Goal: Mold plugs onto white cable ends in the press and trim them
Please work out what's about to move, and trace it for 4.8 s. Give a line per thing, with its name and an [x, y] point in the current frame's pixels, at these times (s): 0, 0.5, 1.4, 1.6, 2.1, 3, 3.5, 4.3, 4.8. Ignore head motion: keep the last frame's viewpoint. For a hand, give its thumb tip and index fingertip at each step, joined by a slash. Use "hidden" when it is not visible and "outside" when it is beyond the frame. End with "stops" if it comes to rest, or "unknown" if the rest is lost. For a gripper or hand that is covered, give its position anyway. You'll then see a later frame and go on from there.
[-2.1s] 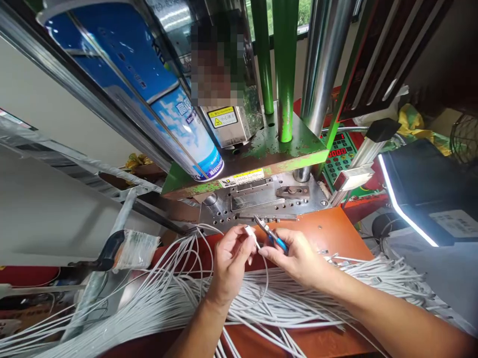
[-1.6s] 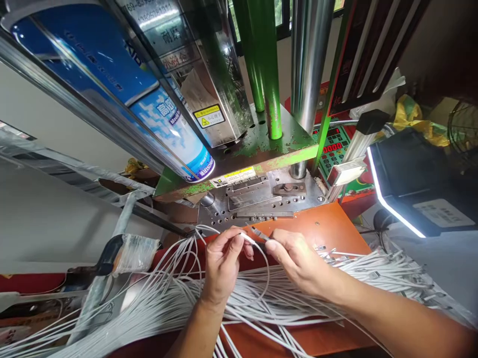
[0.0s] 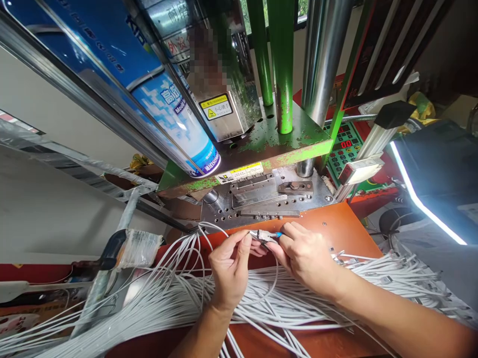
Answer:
blue-handled cutting pliers: [272, 236] [273, 229] [272, 238] [273, 232] [272, 234] [269, 245] [273, 235] [276, 234] [275, 240]
white cable with molded plug: [276, 263] [273, 254] [274, 260] [272, 259] [274, 261] [273, 266] [265, 254] [254, 230] [257, 235]
left hand: [250, 238]/[255, 235] [246, 235]/[251, 233] [245, 235]/[250, 231] [245, 235]/[250, 234] [245, 234]/[254, 228] [249, 238]/[255, 236] [248, 240]/[249, 226] [249, 245]/[253, 231] [242, 244]/[245, 232]
right hand: [270, 242]/[283, 252] [273, 238]/[286, 248] [271, 243]/[285, 254] [273, 239]/[287, 252] [270, 241]/[286, 251] [271, 246]/[288, 268] [272, 245]/[286, 255] [272, 240]/[288, 251] [273, 249]/[290, 253]

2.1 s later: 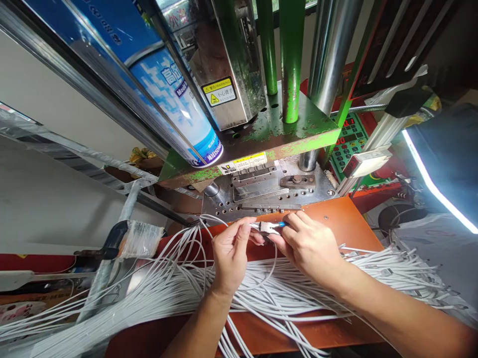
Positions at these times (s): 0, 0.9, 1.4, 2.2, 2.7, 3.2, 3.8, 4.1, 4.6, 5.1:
blue-handled cutting pliers: [274, 227] [271, 237] [275, 228] [278, 227] [277, 233] [276, 234] [269, 240] [275, 230] [281, 257] [284, 223]
white cable with molded plug: [276, 253] [274, 257] [266, 246] [256, 222] [258, 227] [254, 234] [276, 258] [277, 254] [264, 265] [266, 258]
left hand: [247, 226]/[256, 221] [250, 229]/[257, 228] [250, 232]/[250, 219] [251, 237]/[255, 223] [244, 235]/[247, 224] [252, 236]/[255, 237] [248, 229]/[255, 241] [249, 228]/[257, 240] [247, 232]/[253, 245] [252, 220]/[251, 237]
right hand: [272, 233]/[287, 243] [273, 237]/[289, 259] [274, 237]/[287, 247] [274, 232]/[289, 243] [275, 241]/[291, 245] [275, 240]/[291, 251] [274, 239]/[291, 267] [274, 237]/[290, 248] [276, 239]/[304, 273] [281, 230]/[294, 241]

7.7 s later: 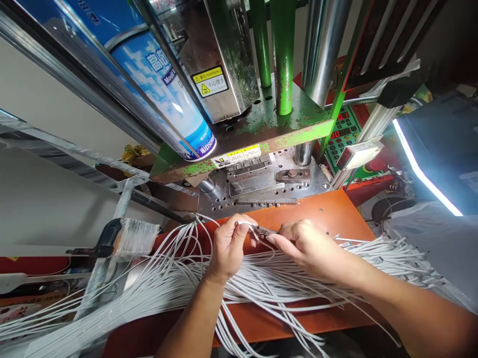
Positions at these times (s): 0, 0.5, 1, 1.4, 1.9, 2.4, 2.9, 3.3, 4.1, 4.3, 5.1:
blue-handled cutting pliers: [267, 235] [272, 222] [272, 224] [271, 225] [269, 234] [269, 226] [271, 225] [268, 225] [268, 230] [274, 249] [264, 228]
white cable with molded plug: [252, 226] [268, 238] [267, 244] [258, 237] [250, 223] [244, 219] [247, 221] [244, 221] [247, 221] [246, 227] [245, 217]
left hand: [246, 223]/[255, 232] [242, 217]/[251, 221] [245, 220]/[253, 222] [245, 219]/[255, 225] [251, 215]/[247, 238] [239, 215]/[247, 234] [244, 215]/[248, 239] [240, 216]/[246, 238] [242, 216]/[245, 236] [246, 218]/[241, 241] [243, 212]/[246, 236]
right hand: [268, 236]/[287, 258] [271, 230]/[285, 237] [269, 230]/[284, 239] [269, 230]/[284, 240] [269, 231]/[294, 262] [267, 233]/[280, 246] [267, 232]/[282, 238] [271, 230]/[285, 246] [265, 234]/[284, 255] [269, 228]/[297, 259] [264, 231]/[283, 254]

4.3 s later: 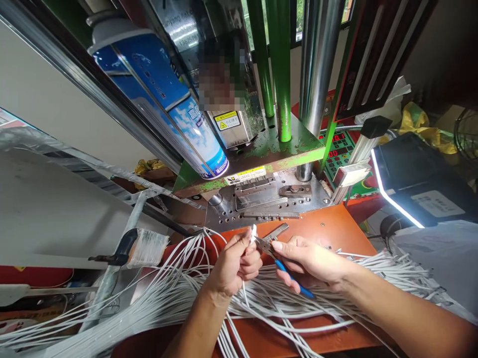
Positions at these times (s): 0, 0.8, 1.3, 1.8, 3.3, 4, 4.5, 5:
blue-handled cutting pliers: [278, 261] [269, 240] [277, 234] [309, 256] [326, 294] [352, 335] [354, 295] outside
white cable with molded plug: [252, 239] [251, 229] [257, 223] [278, 267] [298, 283] [311, 306] [323, 299] [298, 308]
left hand: [252, 230]/[247, 253] [250, 225]/[252, 247] [260, 231]/[257, 246] [274, 272]/[269, 290] [306, 295]/[309, 303] [306, 330]/[322, 319] [327, 307]/[321, 334] [295, 324]/[302, 304]
right hand: [273, 239]/[299, 271] [269, 243]/[287, 266] [276, 233]/[290, 251] [311, 263]/[325, 269] [333, 298]/[354, 342] [361, 327]/outside [352, 308]/[369, 332] outside

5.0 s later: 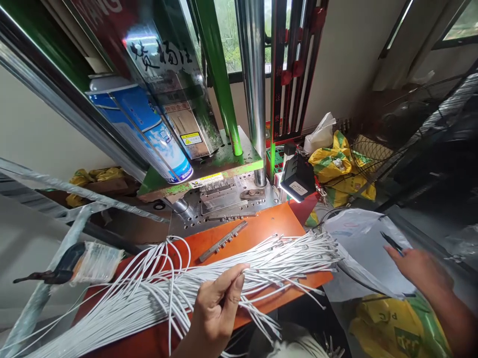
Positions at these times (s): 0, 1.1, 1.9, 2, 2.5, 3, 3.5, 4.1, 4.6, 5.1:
blue-handled cutting pliers: [394, 245] [283, 267] [287, 250] [286, 258] [288, 271] [272, 259] [267, 258] [269, 256] [273, 250] [267, 258]
white cable with molded plug: [243, 271] [258, 276] [262, 276] [265, 274] [267, 278] [251, 259] stops
left hand: [240, 281]/[247, 269] [259, 271]/[259, 291] [261, 274]/[267, 285] [265, 278]/[274, 287] [271, 280]/[275, 288] [250, 260]/[253, 278] [251, 261]/[253, 281] [249, 261]/[252, 280] [248, 263]/[250, 283] [246, 264]/[249, 284]
right hand: [385, 238]/[405, 260] [281, 275]/[297, 285] [284, 257]/[297, 277] [278, 265]/[283, 279] [277, 275]/[283, 287] [273, 267]/[281, 278] [267, 265]/[279, 277] [268, 262]/[280, 274] [271, 256]/[283, 269] [266, 264]/[278, 275]

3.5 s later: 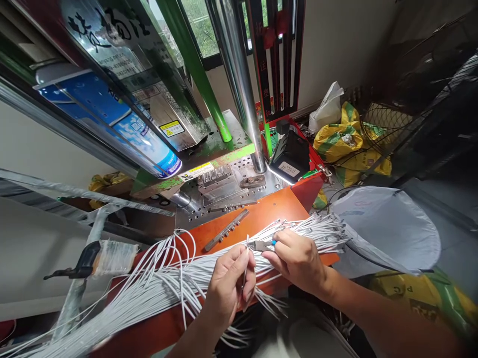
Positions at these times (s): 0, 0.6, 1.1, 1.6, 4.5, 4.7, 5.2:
blue-handled cutting pliers: [266, 245] [268, 242] [272, 237] [266, 245] [304, 288] [287, 338] [278, 273]
white cable with molded plug: hidden hidden hidden hidden outside outside [244, 279]
left hand: [248, 250]/[252, 268] [246, 249]/[250, 268] [246, 251]/[249, 270] [243, 252]/[247, 271] outside [217, 357]/[226, 355] [253, 295]/[261, 272]
right hand: [265, 252]/[280, 262] [266, 249]/[280, 259] [269, 243]/[284, 254] [265, 251]/[279, 260] [306, 300]/[290, 305] outside/[269, 345] [271, 281]/[264, 283]

